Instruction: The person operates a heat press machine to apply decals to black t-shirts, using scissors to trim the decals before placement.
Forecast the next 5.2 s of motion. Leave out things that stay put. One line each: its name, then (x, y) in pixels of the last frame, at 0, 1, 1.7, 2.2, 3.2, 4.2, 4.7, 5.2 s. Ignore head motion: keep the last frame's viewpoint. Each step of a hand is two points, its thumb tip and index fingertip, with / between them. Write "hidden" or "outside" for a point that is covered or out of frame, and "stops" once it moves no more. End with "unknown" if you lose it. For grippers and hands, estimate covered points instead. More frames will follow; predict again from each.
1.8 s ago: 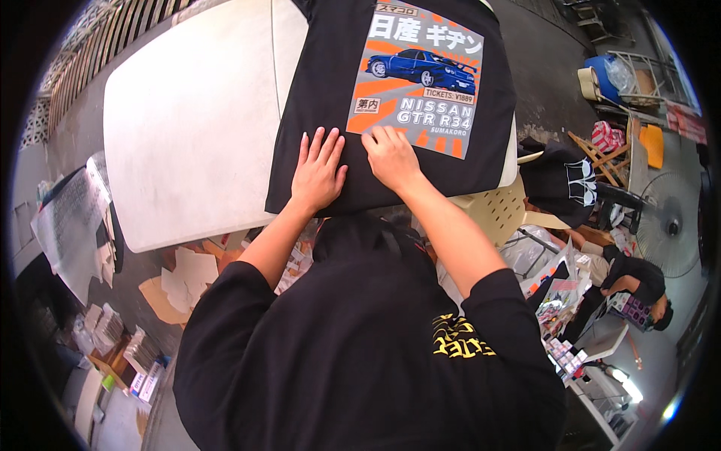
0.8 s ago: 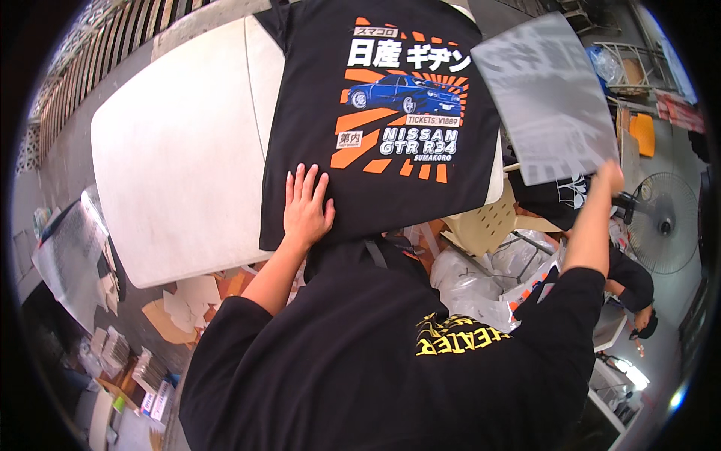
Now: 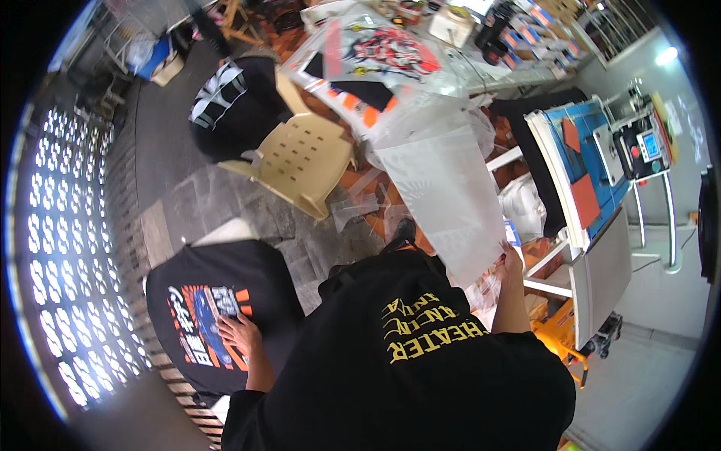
translucent carrier film: (446, 197) (441, 133) hidden hidden hidden hidden hidden hidden
blue and white heat press head: (597, 158) (597, 158) (597, 158) (597, 158) (606, 149) (614, 149) (632, 188) (641, 250)
black t-shirt with small label: (532, 141) (532, 141) (532, 141) (532, 141) (532, 141) (536, 106) (562, 124) (572, 137)
clear plastic bag: (451, 122) (432, 144) (437, 128) (429, 145) (453, 133) hidden hidden hidden
left hand: (240, 313)/(221, 313) (386, 173)/(385, 173) (357, 185)/(357, 183) (344, 184)/(341, 191) (419, 181)/(416, 183) (464, 129)/(466, 131) (478, 100)/(477, 111) (473, 106)/(473, 108)
right hand: (501, 240)/(498, 236) (445, 147)/(445, 133) (432, 143)/(433, 143) (431, 152)/(432, 149) (613, 141)/(618, 139) (604, 146)/(608, 152) (624, 208)/(624, 217) (633, 283)/(629, 295)

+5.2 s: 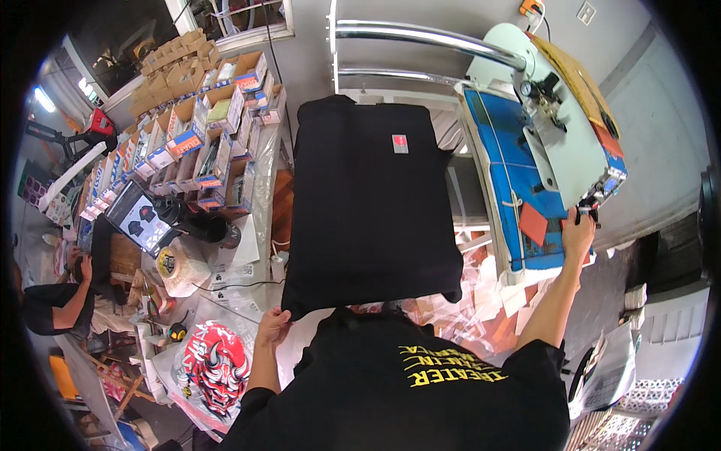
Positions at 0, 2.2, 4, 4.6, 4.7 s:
black t-shirt with small label: (372, 203) (387, 14) (373, 198) (373, 164) (371, 197)
right hand: (573, 210)/(578, 218) (653, 71)/(643, 62) (476, 216)/(470, 216) (517, 163)/(514, 172) (490, 221)/(487, 231)

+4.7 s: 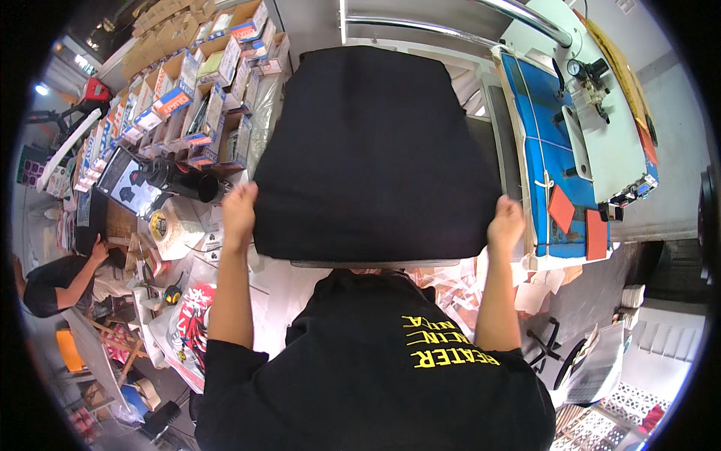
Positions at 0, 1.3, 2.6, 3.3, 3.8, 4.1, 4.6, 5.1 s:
black t-shirt with small label: (372, 158) (377, 149) (373, 161) (373, 174) (370, 177) (373, 178) (377, 162) (389, 154)
left hand: (254, 182)/(259, 185) (311, 103)/(302, 111) (272, 231)/(268, 235) (261, 225)/(269, 222) (266, 226)/(274, 227) (263, 230)/(270, 230) (275, 190)/(299, 194) (289, 91)/(303, 99)
right hand: (505, 195)/(500, 205) (467, 104)/(459, 105) (478, 233)/(478, 238) (480, 227)/(472, 226) (481, 222)/(473, 218) (482, 223)/(476, 222) (465, 187)/(446, 191) (466, 106)/(466, 111)

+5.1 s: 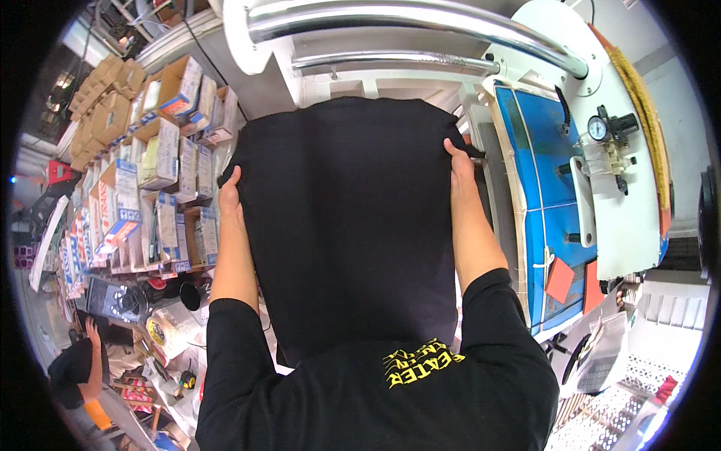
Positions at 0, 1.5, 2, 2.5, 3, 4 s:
black t-shirt with small label: (355, 220) (333, 218) (337, 243) (337, 275) (354, 294) (393, 395)
oni mask decal sheet: (227, 412) (227, 412) (227, 412) (227, 412) (227, 412) (245, 397)
left hand: (228, 175)/(245, 175) (308, 144)/(307, 136) (254, 266)/(262, 265) (266, 317)/(276, 318) (254, 337)/(263, 331) (220, 409)/(200, 407)
right hand: (429, 138)/(429, 141) (326, 139)/(333, 130) (437, 232)/(436, 232) (461, 269)/(451, 270) (465, 276)/(455, 273) unknown

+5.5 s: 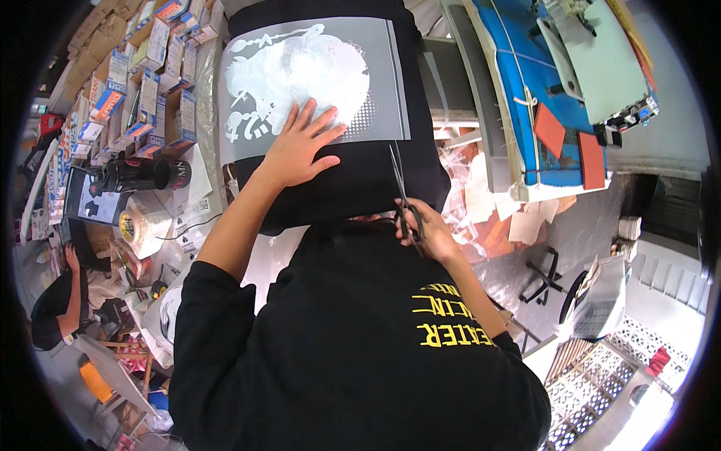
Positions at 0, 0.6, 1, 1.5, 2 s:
oni mask decal sheet: (310, 85) (311, 89) (312, 96) (309, 114) (300, 133)
black-handled scissors: (404, 203) (387, 186) (388, 169) (388, 144) (384, 102)
left hand: (337, 159)/(343, 128) (368, 146)/(376, 135) (371, 152)/(379, 145) (370, 166)/(377, 160) (359, 191)/(352, 167)
right hand: (403, 213)/(397, 202) (380, 194)/(382, 190) (381, 173)/(379, 176) (384, 150)/(380, 149) (377, 105)/(378, 109)

